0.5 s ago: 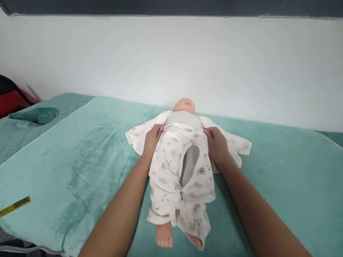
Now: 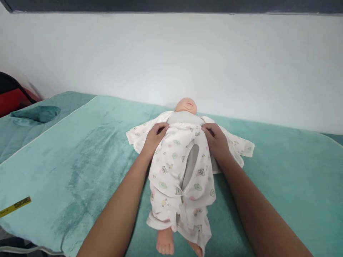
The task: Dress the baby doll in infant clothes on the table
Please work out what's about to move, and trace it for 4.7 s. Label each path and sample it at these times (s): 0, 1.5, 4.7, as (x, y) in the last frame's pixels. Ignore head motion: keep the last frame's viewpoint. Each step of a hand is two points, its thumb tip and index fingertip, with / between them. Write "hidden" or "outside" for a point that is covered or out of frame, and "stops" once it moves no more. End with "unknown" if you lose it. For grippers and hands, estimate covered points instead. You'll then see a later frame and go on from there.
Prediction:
baby doll: (185, 114) (186, 110) (185, 104)
white printed baby pants: (181, 178) (183, 170) (187, 169)
right hand: (203, 130)/(202, 131) (199, 124)/(200, 123) (201, 134)/(197, 129)

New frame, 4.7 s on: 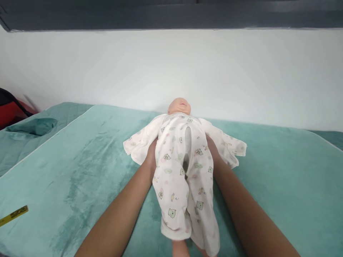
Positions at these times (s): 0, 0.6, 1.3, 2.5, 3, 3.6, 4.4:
right hand: (195, 138)/(192, 134) (202, 136)/(197, 134) (194, 132)/(195, 133) (188, 126)/(191, 129) (189, 126)/(191, 129) (192, 123)/(195, 126) (178, 228)/(180, 236)

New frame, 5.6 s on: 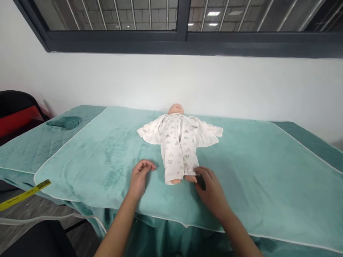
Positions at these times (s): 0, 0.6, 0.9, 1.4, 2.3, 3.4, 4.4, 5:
white printed baby pants: (179, 148) (180, 148) (183, 161) stops
white printed baby shirt: (199, 131) (199, 131) (199, 131) (199, 131) (198, 132) (182, 126) stops
left hand: (151, 165)/(151, 166) (151, 164)/(151, 166) (154, 156)/(157, 156) (161, 147)/(162, 144) (152, 137)/(146, 134) (150, 137)/(148, 136) (151, 138)/(152, 138) (180, 145)/(187, 145)
right hand: (199, 182)/(194, 171) (199, 186)/(196, 186) (199, 153)/(197, 156) (169, 122)/(171, 117) (205, 131)/(209, 128) (192, 144)/(192, 139) (203, 140)/(201, 147) (203, 141)/(201, 146)

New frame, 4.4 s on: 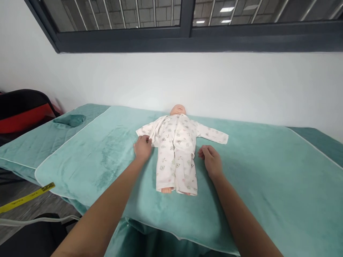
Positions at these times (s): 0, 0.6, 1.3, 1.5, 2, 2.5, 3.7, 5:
left hand: (149, 140)/(150, 140) (178, 150)/(185, 150) (163, 148)/(164, 142) (162, 146)/(164, 145) (159, 153)/(162, 155) (161, 150)/(163, 148) (170, 117)/(172, 114) (177, 113)/(178, 114)
right hand: (203, 145)/(201, 152) (203, 146)/(201, 152) (198, 148)/(196, 151) (197, 150)/(195, 152) (198, 151)/(196, 153) (195, 157)/(195, 155) (180, 119)/(185, 120) (181, 111)/(181, 113)

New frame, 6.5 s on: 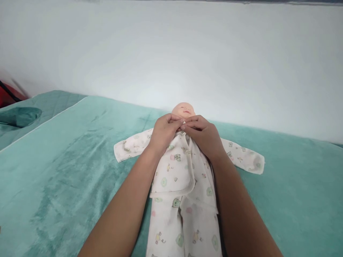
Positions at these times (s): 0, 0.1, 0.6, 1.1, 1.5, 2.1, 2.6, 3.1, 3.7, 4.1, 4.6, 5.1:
left hand: (186, 121)/(184, 123) (185, 123)/(183, 120) (181, 126)/(178, 119) (184, 123)/(174, 122) (183, 124)/(172, 123) (187, 123)/(180, 120) (185, 125)/(181, 120) (183, 126)/(182, 129) (184, 141)/(181, 143) (193, 137)/(188, 142) (191, 136)/(187, 141) (195, 138)/(187, 139)
right hand: (183, 127)/(182, 129) (183, 127)/(182, 130) (183, 128)/(188, 125) (185, 127)/(187, 122) (184, 128)/(188, 123) (186, 130)/(189, 126) (186, 129)/(187, 125) (190, 127)/(196, 135) (191, 140)/(193, 148) (195, 136)/(195, 145) (194, 138)/(190, 139) (186, 148)/(188, 144)

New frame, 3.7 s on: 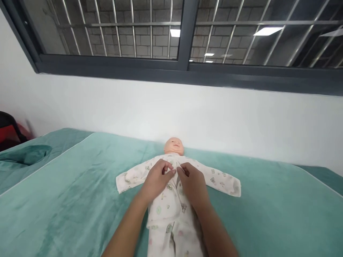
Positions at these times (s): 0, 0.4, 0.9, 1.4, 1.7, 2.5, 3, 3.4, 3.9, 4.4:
left hand: (174, 170)/(172, 172) (179, 167)/(176, 171) (178, 166)/(176, 170) (180, 167)/(176, 168) (177, 170)/(174, 166) (173, 186)/(171, 188) (177, 180)/(176, 182) (178, 180)/(176, 181) stops
right hand: (179, 169)/(180, 176) (181, 166)/(182, 173) (180, 168)/(178, 168) (175, 175)/(177, 172) (174, 177)/(177, 170) (180, 189)/(183, 193) (176, 181)/(181, 187) (179, 179)/(184, 185) (180, 178)/(185, 184) (179, 179)/(182, 185)

